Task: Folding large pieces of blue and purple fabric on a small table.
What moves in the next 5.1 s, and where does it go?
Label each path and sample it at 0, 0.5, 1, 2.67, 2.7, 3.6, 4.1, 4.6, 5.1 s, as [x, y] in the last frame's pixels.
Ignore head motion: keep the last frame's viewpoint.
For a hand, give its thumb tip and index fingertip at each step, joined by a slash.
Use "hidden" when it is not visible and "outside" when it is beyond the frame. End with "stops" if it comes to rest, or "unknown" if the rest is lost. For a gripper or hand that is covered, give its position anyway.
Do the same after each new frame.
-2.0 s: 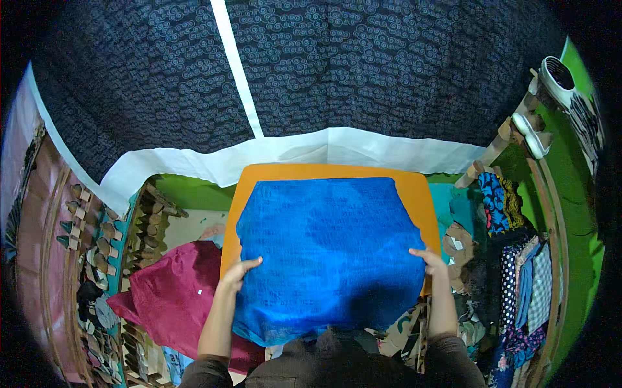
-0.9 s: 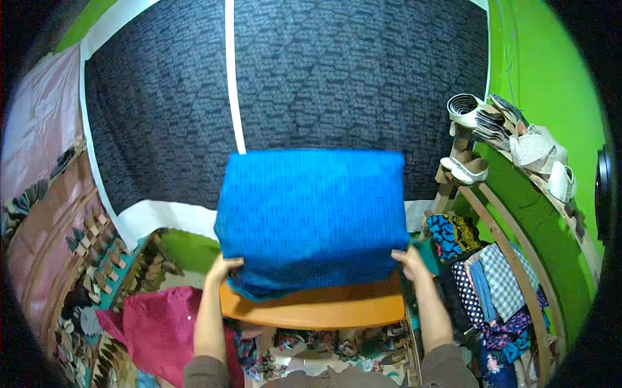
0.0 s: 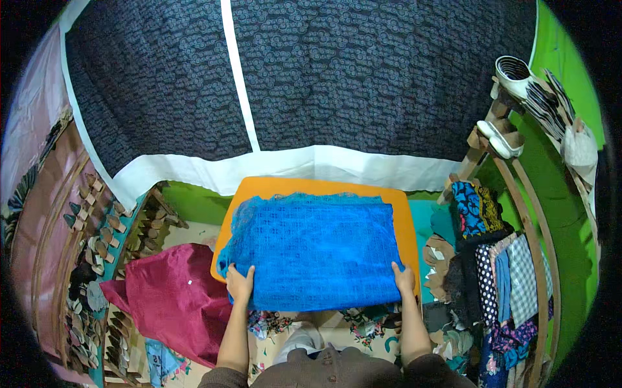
blue lace fabric: [313, 254] [316, 248] [317, 252] [321, 246] [323, 247] [316, 241] [305, 238] [320, 233] [310, 257]
left hand: [252, 268]/[231, 262] [302, 254]/[296, 237] [323, 229]/[320, 216] [308, 221]/[303, 202] [306, 221]/[300, 203] [301, 215]/[293, 200] [319, 287]/[320, 247] [299, 259]/[271, 251] [273, 263]/[264, 250]
right hand: [393, 262]/[404, 262] [337, 252]/[345, 236] [335, 202]/[339, 191] [359, 215]/[361, 205] [361, 215]/[365, 204] [339, 221]/[346, 203] [331, 207]/[332, 199] [366, 216]/[366, 213] [356, 270]/[352, 274]

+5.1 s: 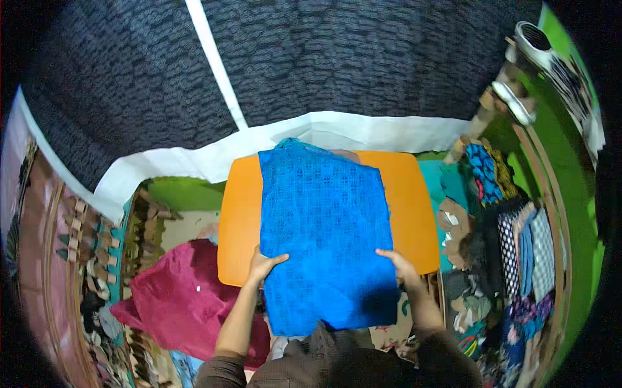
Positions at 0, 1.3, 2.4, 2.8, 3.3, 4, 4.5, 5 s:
blue lace fabric: [327, 242] [474, 366] hidden hidden hidden hidden hidden hidden
left hand: [288, 256]/[275, 241] [432, 367]/[446, 330] unknown
right hand: [378, 251]/[372, 253] outside unknown

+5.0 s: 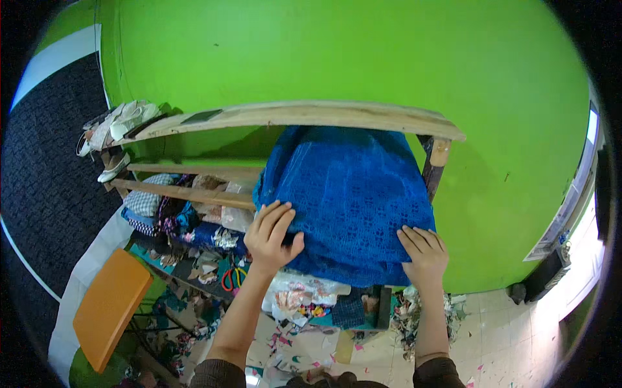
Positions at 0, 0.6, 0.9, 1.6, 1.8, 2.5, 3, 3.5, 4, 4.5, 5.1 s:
blue lace fabric: [345, 206] [343, 170] stops
left hand: [303, 231]/[292, 212] [232, 352]/[224, 338] outside outside outside outside outside outside unknown
right hand: [409, 256]/[402, 234] [339, 311]/[341, 296] outside/[243, 383] outside outside outside/[131, 387] outside outside outside/[108, 381] outside [120, 387]/outside

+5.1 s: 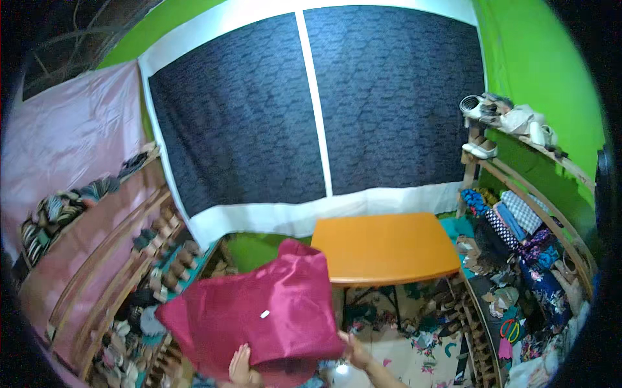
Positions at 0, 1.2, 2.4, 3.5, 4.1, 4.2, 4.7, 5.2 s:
magenta satin fabric: [260, 315] outside outside outside outside outside outside [454, 387]
left hand: [250, 362]/[250, 348] outside outside outside outside outside outside [450, 381]/[437, 378]
right hand: [351, 334]/[333, 332] outside [468, 373]/[460, 376] [477, 334]/[461, 338] [461, 371]/[451, 365] [490, 364]/[478, 357] [512, 382]/[500, 375] [503, 365]/[510, 356]

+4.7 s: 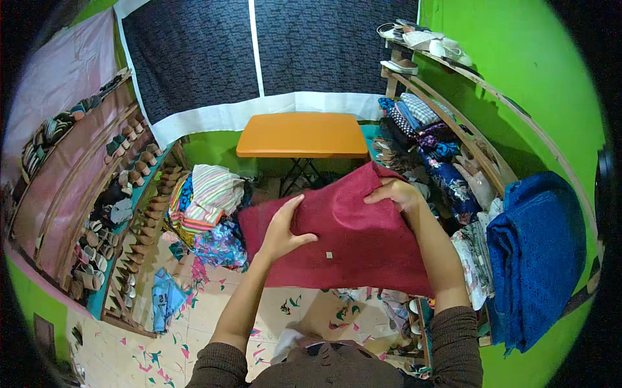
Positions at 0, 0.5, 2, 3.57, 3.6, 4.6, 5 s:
magenta satin fabric: [345, 238] [347, 235] [320, 139] [310, 125] [309, 126] [305, 123] [301, 131]
left hand: [317, 240]/[300, 196] [324, 212]/[313, 207] [307, 154]/[300, 148] [290, 134]/[279, 123] [290, 135]/[279, 125] [271, 125]/[262, 119] [238, 138]/[227, 141]
right hand: [365, 200]/[354, 194] [359, 188]/[377, 193] [339, 86]/[345, 91] [327, 90]/[333, 95] [327, 90]/[333, 95] [336, 81]/[341, 87] [336, 84]/[340, 89]

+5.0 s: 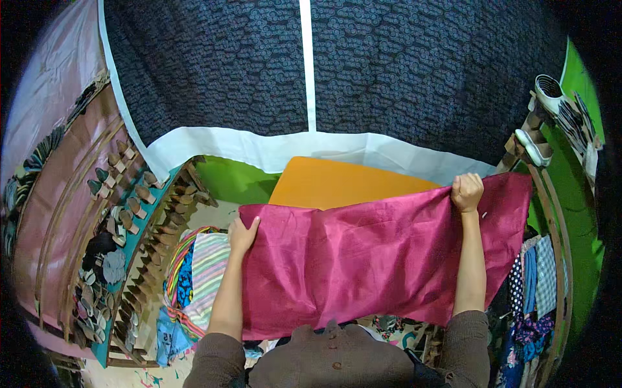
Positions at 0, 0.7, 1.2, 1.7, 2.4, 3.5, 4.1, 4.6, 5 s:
magenta satin fabric: [369, 257] [343, 245] [351, 246] [332, 231] [363, 219] [365, 228] [357, 251] [336, 313] [347, 339]
left hand: [257, 219]/[240, 213] [218, 196]/[221, 195] [231, 221]/[235, 225] [201, 166]/[199, 168] [346, 195]/[343, 177] [335, 195]/[322, 183] [313, 219]/[299, 210] [313, 297]/[317, 281] [338, 302]/[338, 301]
right hand: [456, 176]/[459, 185] [406, 177]/[409, 189] [410, 173]/[411, 187] [398, 166]/[403, 178] [378, 163]/[383, 175] [387, 198]/[394, 192] [385, 212]/[397, 213] [367, 286]/[384, 294] [375, 331]/[383, 336]

